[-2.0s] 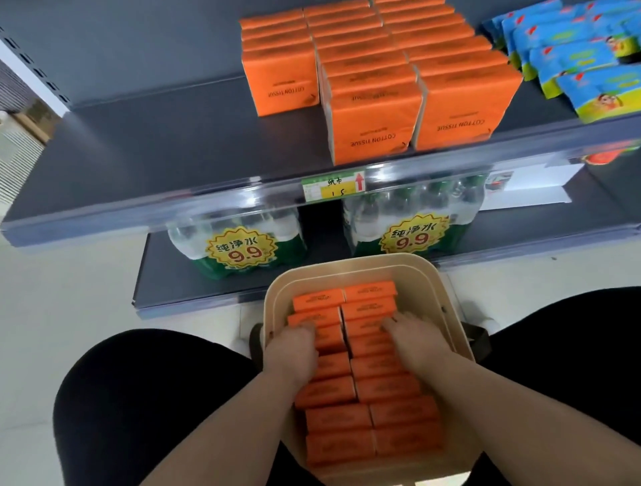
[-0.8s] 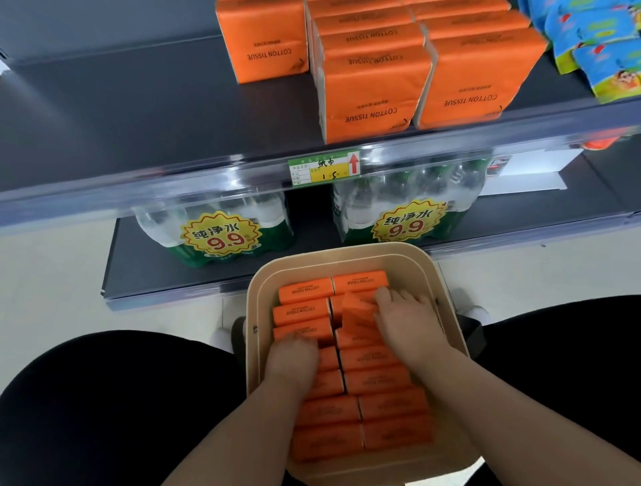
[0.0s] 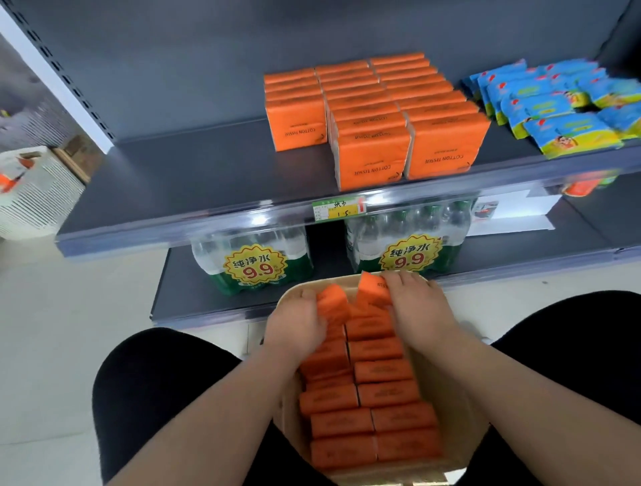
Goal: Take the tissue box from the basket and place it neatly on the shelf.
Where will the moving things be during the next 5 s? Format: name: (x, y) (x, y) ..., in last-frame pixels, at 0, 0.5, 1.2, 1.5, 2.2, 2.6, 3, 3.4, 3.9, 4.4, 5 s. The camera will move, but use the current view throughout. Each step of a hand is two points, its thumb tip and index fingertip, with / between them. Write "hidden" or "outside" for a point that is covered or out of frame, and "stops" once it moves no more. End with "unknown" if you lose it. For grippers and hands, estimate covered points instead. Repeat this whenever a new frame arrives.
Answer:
orange tissue pack: (327, 306) (277, 167) (305, 136) (304, 131) (296, 116) stops
orange tissue pack: (381, 292) (373, 155) (370, 101) (371, 102) (297, 147) (299, 149) (301, 138) stops
orange tissue pack: (325, 359) (325, 359) (325, 359) (325, 359) (325, 359) (325, 359) (325, 359) (325, 359) (327, 356) (326, 357) (331, 343)
orange tissue pack: (377, 349) (377, 349) (377, 349) (377, 349) (377, 349) (377, 349) (377, 349) (377, 349) (368, 347) (369, 339) (378, 334)
left hand: (320, 310)/(315, 293) (257, 168)/(257, 142) (286, 144)/(291, 121) (279, 132)/(282, 107) (250, 158)/(256, 129) (260, 157)/(256, 128) (277, 208)/(287, 181) (327, 328)/(330, 312) (316, 341)/(320, 332) (313, 350)/(319, 340) (320, 347)/(321, 332)
right hand: (390, 300)/(380, 274) (399, 163)/(380, 111) (395, 94)/(374, 48) (387, 92)/(372, 49) (310, 131)/(286, 109) (312, 136)/(287, 106) (353, 223)/(330, 192) (393, 326)/(383, 311) (380, 341)/(370, 334) (377, 340)/(376, 326) (391, 328)/(376, 317)

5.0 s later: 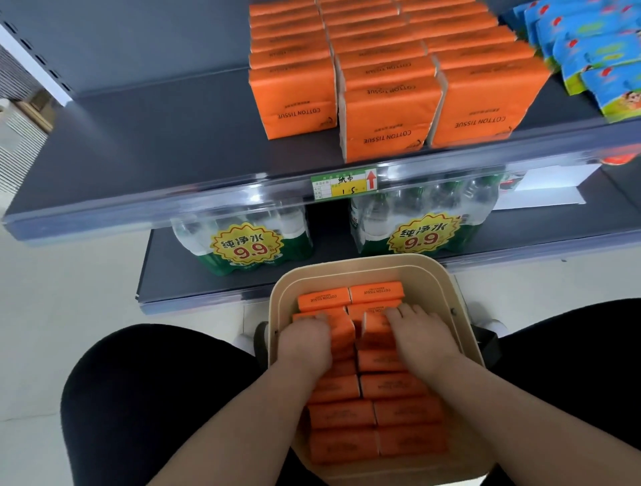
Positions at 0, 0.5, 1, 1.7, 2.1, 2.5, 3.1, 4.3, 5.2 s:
orange tissue pack: (332, 330) (307, 224) (281, 108) (290, 92) stops
orange tissue pack: (385, 326) (392, 227) (395, 123) (284, 129) (299, 138) stops
orange tissue pack: (317, 315) (317, 315) (317, 315) (317, 315) (317, 315) (317, 315) (317, 315) (321, 325) (327, 333)
orange tissue pack: (384, 360) (384, 360) (384, 360) (384, 360) (384, 360) (384, 360) (384, 360) (378, 351) (393, 320)
left hand: (320, 340)/(321, 321) (289, 237)/(282, 208) (240, 106)/(255, 76) (186, 115)/(196, 67) (238, 149)/(247, 124) (232, 156)/(232, 120) (299, 304)/(311, 283) (312, 339)/(320, 325) (321, 326)/(324, 317)
right hand: (400, 322)/(383, 307) (422, 252)/(405, 213) (432, 123)/(406, 76) (305, 118)/(261, 74) (321, 119)/(277, 82) (339, 146)/(296, 105) (399, 290)/(380, 269) (388, 352)/(377, 338) (404, 328)/(391, 302)

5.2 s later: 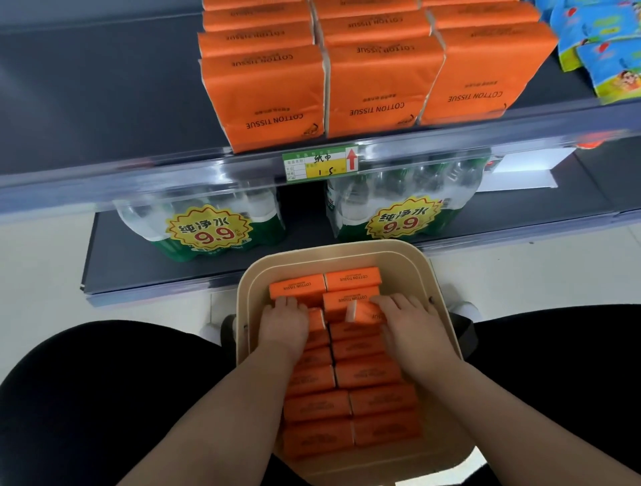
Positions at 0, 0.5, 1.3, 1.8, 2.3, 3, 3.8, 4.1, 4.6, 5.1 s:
orange tissue pack: (301, 322) (295, 289) (119, 62) (137, 26) outside outside stops
orange tissue pack: (372, 312) (362, 286) outside outside outside outside (184, 8) outside outside outside
left hand: (294, 317)/(298, 307) (278, 299)/(272, 276) (51, 63)/(43, 7) (89, 14)/outside outside outside (124, 10)/outside outside (180, 123)/(194, 89) (305, 323)/(310, 308)
right hand: (383, 319)/(370, 291) (373, 298)/(355, 268) outside outside outside outside outside outside (286, 148)/(265, 113) (374, 310)/(360, 298)

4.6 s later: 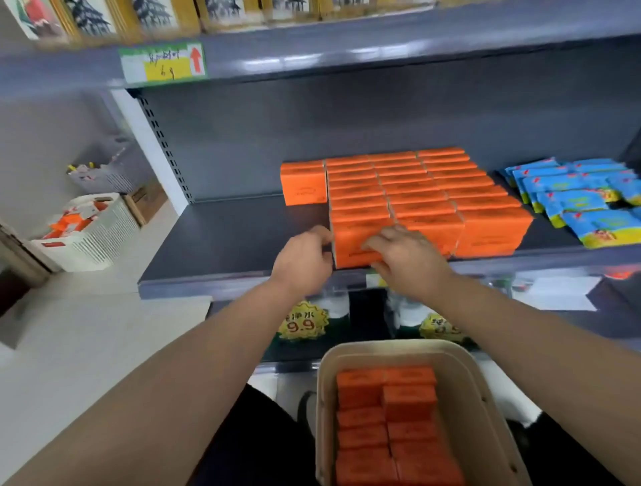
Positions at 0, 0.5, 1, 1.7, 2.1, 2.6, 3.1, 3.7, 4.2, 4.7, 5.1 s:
orange tissue pack: hidden (370, 463) (370, 463) (372, 465) (372, 459) (370, 418) (361, 317) (297, 227) (290, 203) (305, 192) (297, 178)
orange tissue pack: (409, 400) (409, 400) (406, 393) (411, 408) (430, 423) (420, 408) (421, 339) (376, 188) (356, 169) (351, 167) (283, 171)
left hand: (324, 251)/(330, 236) (374, 396)/(377, 386) (358, 403)/(362, 400) (368, 440)/(370, 436) (366, 450)/(365, 444) (357, 422)/(356, 407) (346, 323)/(340, 307) (274, 225)/(272, 219) (271, 197)/(276, 184) (278, 189)/(279, 167) (251, 193)/(254, 174)
right hand: (375, 265)/(364, 248) (431, 391)/(418, 381) (420, 395)/(405, 382) (423, 414)/(412, 394) (443, 428)/(426, 402) (433, 410)/(416, 385) (435, 344)/(423, 309) (398, 193)/(379, 158) (377, 164)/(358, 141) (368, 164)/(350, 139) (294, 170)/(280, 151)

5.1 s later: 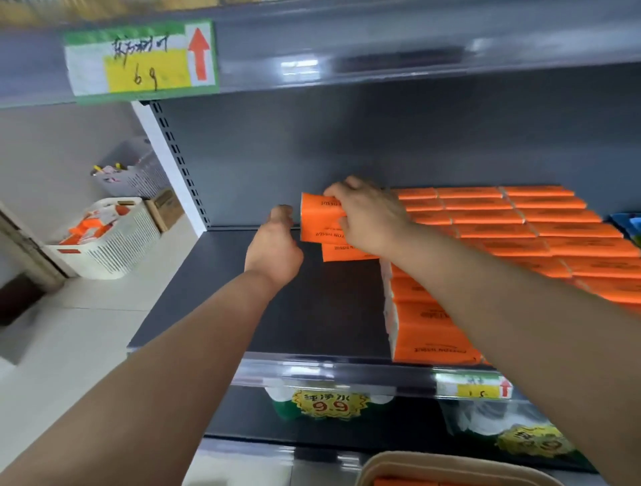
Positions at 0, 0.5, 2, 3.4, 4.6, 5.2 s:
orange tissue pack: (330, 219) (346, 250) (349, 241) stops
orange tissue pack: outside outside outside outside (433, 470) (331, 306)
orange tissue pack: hidden hidden outside outside outside (497, 291)
left hand: (284, 241)/(289, 214) (316, 269)/(319, 247) outside outside outside/(406, 462) (308, 315)/(305, 290)
right hand: (345, 217)/(327, 189) (361, 240)/(344, 214) outside outside outside/(570, 477) (522, 292)/(492, 236)

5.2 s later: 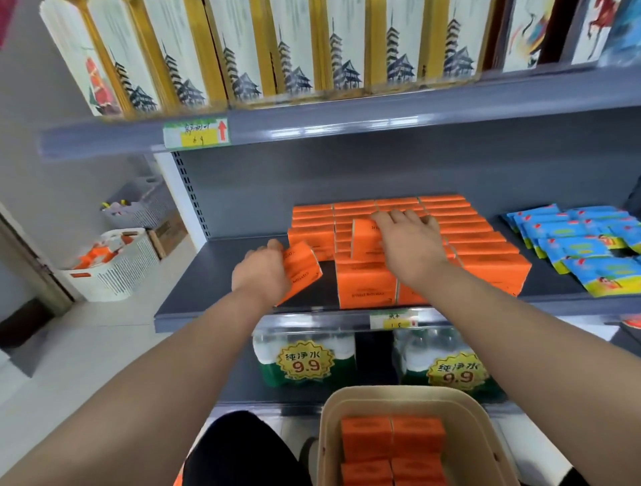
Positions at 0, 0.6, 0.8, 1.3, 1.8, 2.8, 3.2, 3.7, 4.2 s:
orange tissue pack: (295, 270) (316, 253) (315, 253) (307, 240) stops
orange tissue pack: (378, 240) (374, 238) (371, 235) (289, 242) (308, 263) (311, 268) stops
left hand: (278, 268)/(277, 255) (300, 248)/(311, 230) (293, 251)/(300, 227) (247, 270)/(247, 242) (277, 280)/(286, 259) (378, 465)/(383, 444) outside outside outside
right hand: (393, 241)/(375, 213) (390, 240)/(372, 209) (385, 235)/(368, 207) (298, 241)/(287, 219) (317, 258)/(304, 239) (437, 476)/(422, 451) outside outside outside

